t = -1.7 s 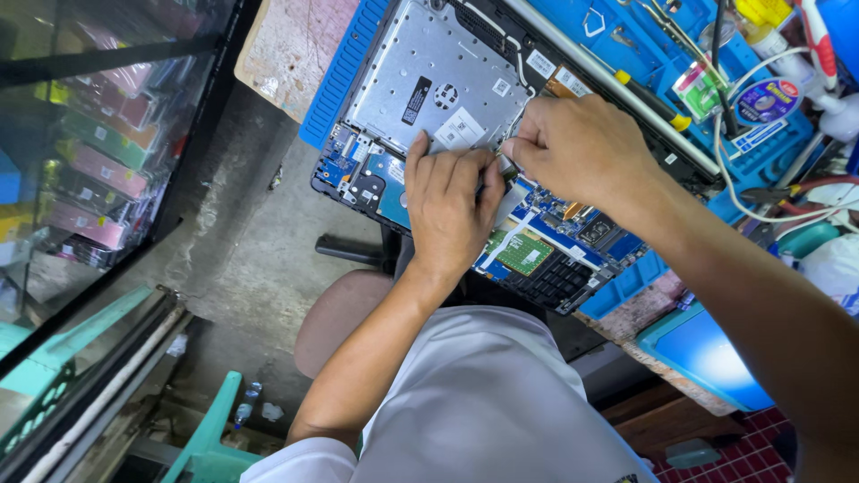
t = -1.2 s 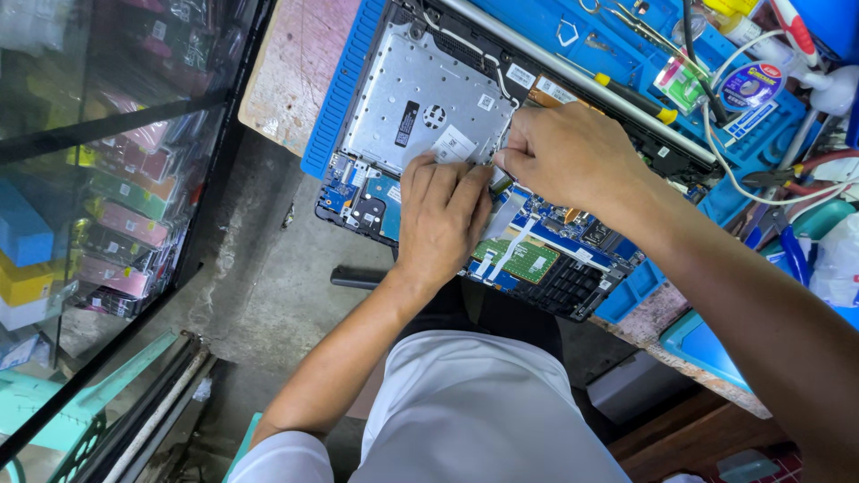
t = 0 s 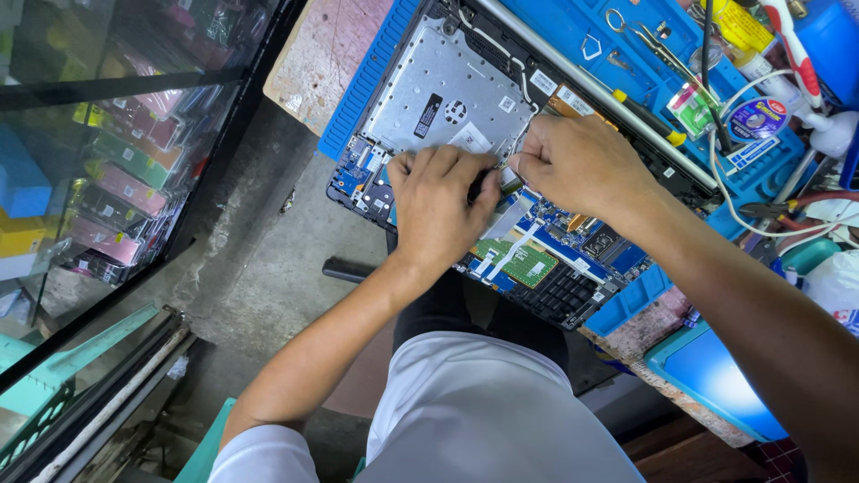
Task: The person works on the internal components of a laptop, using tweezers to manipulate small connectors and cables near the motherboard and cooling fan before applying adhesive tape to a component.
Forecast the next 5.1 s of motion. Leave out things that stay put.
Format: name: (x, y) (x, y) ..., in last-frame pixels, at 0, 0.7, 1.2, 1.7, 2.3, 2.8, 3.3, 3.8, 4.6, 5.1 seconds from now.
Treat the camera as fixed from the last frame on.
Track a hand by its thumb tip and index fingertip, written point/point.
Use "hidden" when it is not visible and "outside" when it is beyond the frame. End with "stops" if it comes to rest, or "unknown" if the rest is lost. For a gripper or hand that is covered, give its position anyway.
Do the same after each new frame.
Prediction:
left hand: (495, 177)/(490, 164) (497, 164)/(489, 167) (515, 154)/(511, 150) (521, 159)/(521, 155) (493, 168)/(488, 155) (486, 170)/(482, 162) (483, 173)/(481, 157) (464, 189)/(478, 146) (460, 186)/(466, 153) (477, 154)/(462, 149)
right hand: (514, 161)/(537, 160) (515, 158)/(534, 160) (523, 157)/(536, 169) (538, 158)/(543, 164) (534, 199)/(518, 169) (498, 144)/(507, 138) (500, 128)/(515, 124) (481, 121)/(498, 118) (482, 127)/(505, 132) (482, 139)/(506, 141)

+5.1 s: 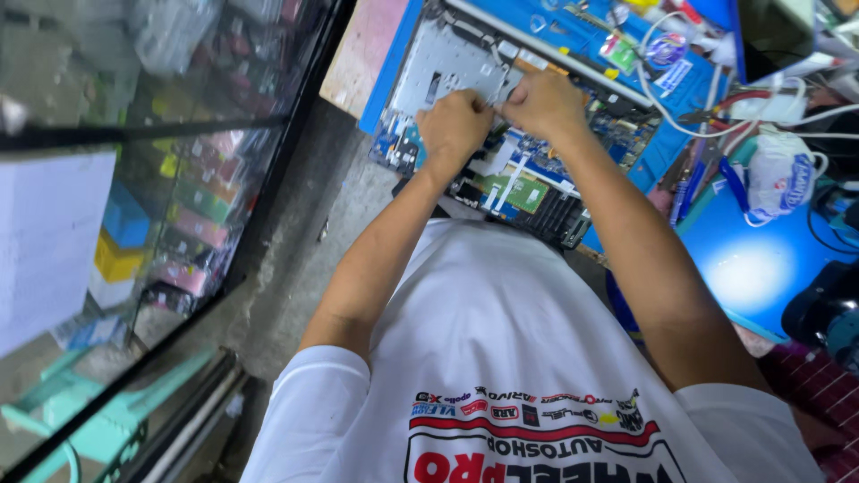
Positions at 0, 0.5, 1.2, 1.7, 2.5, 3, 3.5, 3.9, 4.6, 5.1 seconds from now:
roll of masking tape: hidden hidden hidden hidden hidden hidden (724, 133) (686, 137) (620, 147) (617, 77)
left hand: (494, 104)/(484, 107) (542, 64)/(517, 58) unknown
right hand: (495, 110)/(511, 112) (549, 64)/(566, 62) (675, 259)/(681, 252) (666, 252)/(671, 245) (681, 255)/(683, 248) outside (763, 155)/(727, 150) (725, 165)/(698, 159) (635, 156)/(620, 159) (653, 112)/(652, 98)

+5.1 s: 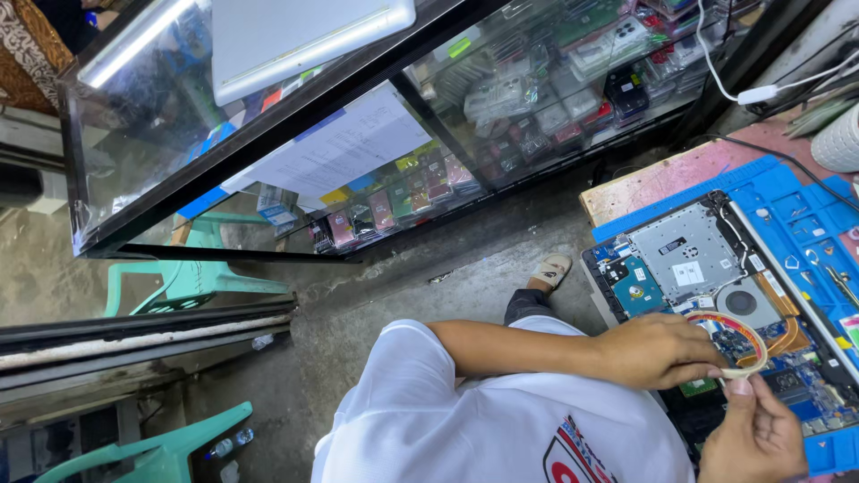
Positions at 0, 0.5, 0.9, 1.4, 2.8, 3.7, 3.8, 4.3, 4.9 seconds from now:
roll of masking tape: (725, 343) (709, 345) (728, 355) (724, 356) (721, 398) (726, 325) (718, 333) (721, 353) (728, 345)
left hand: (710, 381)/(721, 370) (690, 371)/(692, 363) (716, 381)/(722, 375) (702, 393)/(718, 386) (706, 401)/(745, 389) (717, 332)/(715, 309) (713, 342)/(708, 318) (708, 329)/(719, 327) (708, 313)/(709, 316)
right hand: (738, 389)/(744, 381) (718, 379)/(726, 380) (733, 393)/(750, 394) (726, 401)/(739, 401) (720, 408)/(726, 412) (756, 308)/(765, 310) (762, 311)/(772, 315) (718, 380)/(733, 370) (748, 367)/(755, 354)

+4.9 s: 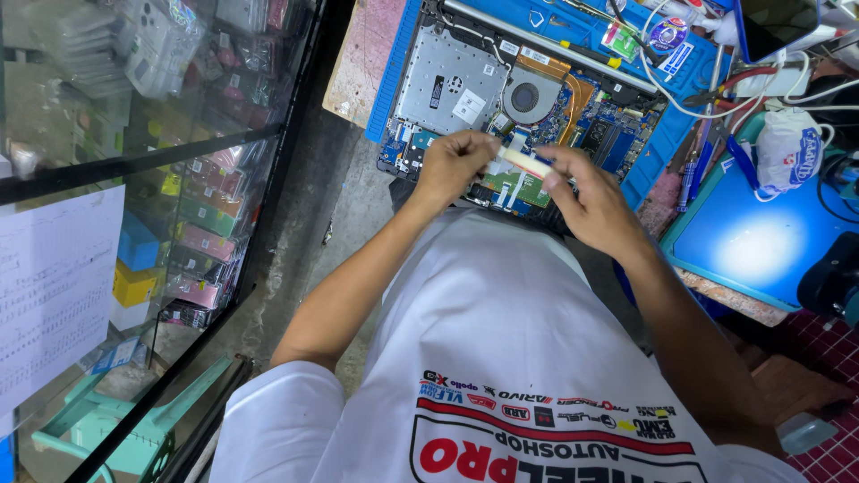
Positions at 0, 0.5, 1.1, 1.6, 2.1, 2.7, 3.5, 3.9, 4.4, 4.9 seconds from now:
roll of masking tape: (526, 165) hidden hidden hidden hidden hidden hidden (506, 126) (517, 140) (510, 134)
left hand: (496, 146)/(502, 144) (489, 100)/(483, 104) (491, 102)/(478, 105) (482, 100)/(468, 93) (478, 123)/(497, 115) (481, 124)/(497, 112) (494, 148)/(490, 95) (486, 125)/(491, 113) (500, 128)/(489, 124) (505, 129)/(486, 108)
right hand: (547, 179)/(545, 159) (520, 143)/(509, 125) (518, 146)/(507, 124) (519, 147)/(508, 123) (526, 144)/(508, 122) (529, 146)/(509, 117) (528, 150)/(509, 113) (517, 151)/(509, 122) (505, 144)/(518, 141) (503, 144)/(513, 133)

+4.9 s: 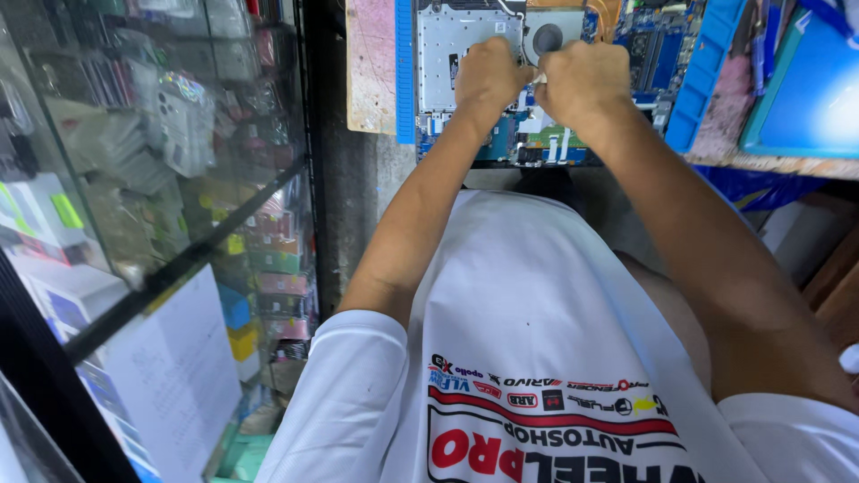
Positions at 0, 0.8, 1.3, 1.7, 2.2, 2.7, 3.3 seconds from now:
roll of masking tape: (541, 78) (595, 96) (572, 116) (566, 109) (669, 136) (643, 126) (748, 144)
left hand: (534, 74)/(507, 61) (534, 65)/(508, 58) (516, 62)/(506, 59) (509, 52)/(508, 54) (528, 73)/(500, 63) (646, 185)/(643, 149) (772, 203)/(787, 175)
right hand: (536, 91)/(543, 76) (546, 76)/(546, 78) (536, 77)/(535, 87) (528, 76)/(532, 83) (663, 135)/(667, 134) (654, 140)/(658, 125) (754, 127)/(755, 115)

